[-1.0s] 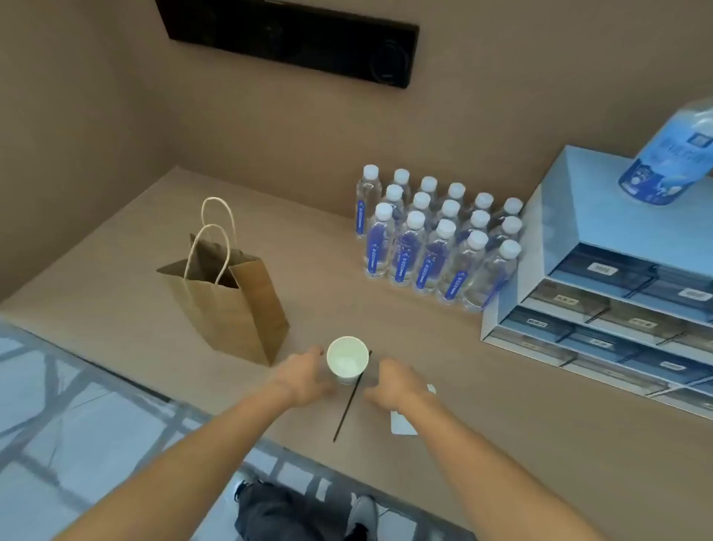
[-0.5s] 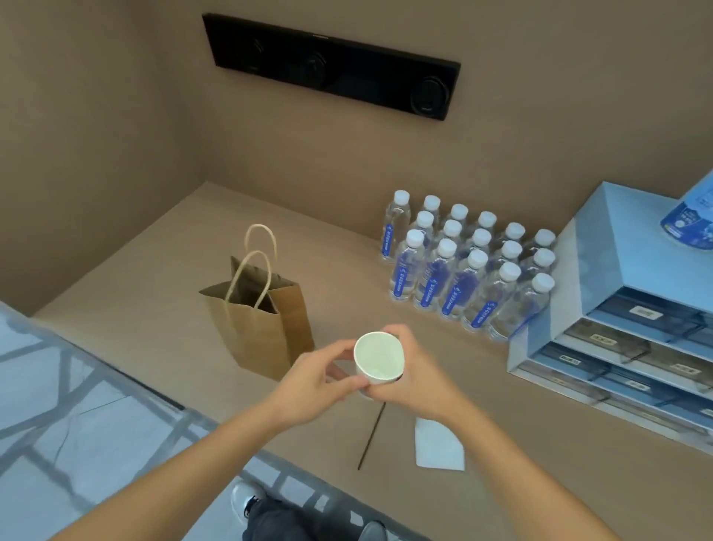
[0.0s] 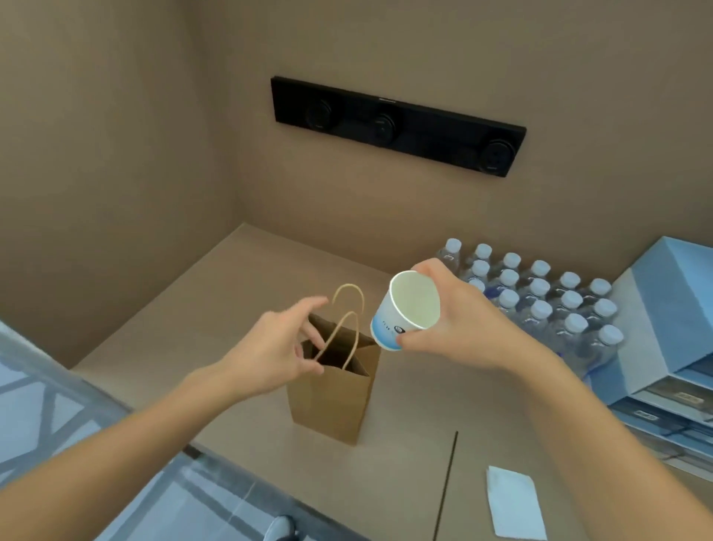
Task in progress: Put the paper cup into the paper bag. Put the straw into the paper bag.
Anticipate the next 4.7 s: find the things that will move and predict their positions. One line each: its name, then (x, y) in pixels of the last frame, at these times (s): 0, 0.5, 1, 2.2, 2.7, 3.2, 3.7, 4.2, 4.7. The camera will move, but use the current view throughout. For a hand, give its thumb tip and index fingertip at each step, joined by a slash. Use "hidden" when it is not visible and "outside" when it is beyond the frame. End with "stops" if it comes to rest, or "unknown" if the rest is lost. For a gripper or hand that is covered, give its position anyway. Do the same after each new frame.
white and blue paper cup: (404, 310) (336, 308) (336, 329) (303, 358) (299, 362) (295, 367) (301, 358) stops
thin black straw: (446, 485) (446, 485) (446, 485) (446, 485) (446, 485) (446, 485) (446, 485) (446, 485) (416, 475)
brown paper bag with handles: (333, 382) (337, 394) (317, 394) (314, 351) (318, 358) stops
left hand: (325, 368)/(335, 299) (287, 384)/(298, 393) (295, 347)/(318, 361) (264, 363)/(248, 360) (260, 342)/(252, 355) (270, 348)/(257, 347) (263, 330)/(267, 322) (277, 376)/(275, 348) (282, 375)/(277, 344)
right hand: (399, 333)/(408, 282) (323, 325)/(344, 283) (327, 347)/(346, 304) (310, 355)/(314, 353) unknown

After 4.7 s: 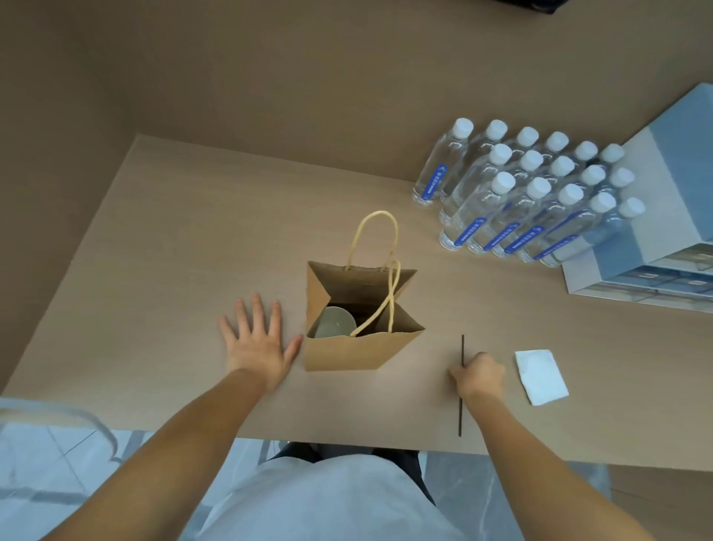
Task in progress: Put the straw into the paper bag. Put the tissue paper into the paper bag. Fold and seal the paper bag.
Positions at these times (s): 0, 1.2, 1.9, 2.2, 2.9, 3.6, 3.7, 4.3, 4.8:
white tissue paper: (540, 376) (540, 376) (540, 376) (534, 371) (376, 228) (359, 326) (359, 326) (359, 326) hidden
brown paper bag with handles: (359, 319) (359, 319) (359, 319) (359, 319) (359, 319) (359, 319) (359, 319) (351, 335) (356, 347)
left hand: (295, 334)/(272, 300) (276, 384)/(280, 304) (275, 382)/(280, 302) (274, 384)/(280, 302) (275, 383)/(281, 304) (277, 379)/(280, 301) (288, 370)/(281, 311) (320, 328)/(318, 323) (334, 344)/(328, 338)
right hand: (459, 369)/(465, 376) (461, 221)/(449, 223) (506, 300)/(504, 286) (504, 391)/(512, 378) (393, 267)/(385, 262) (418, 290)/(397, 293) (474, 306)/(458, 292) (394, 339)/(399, 338) (375, 343)/(365, 309)

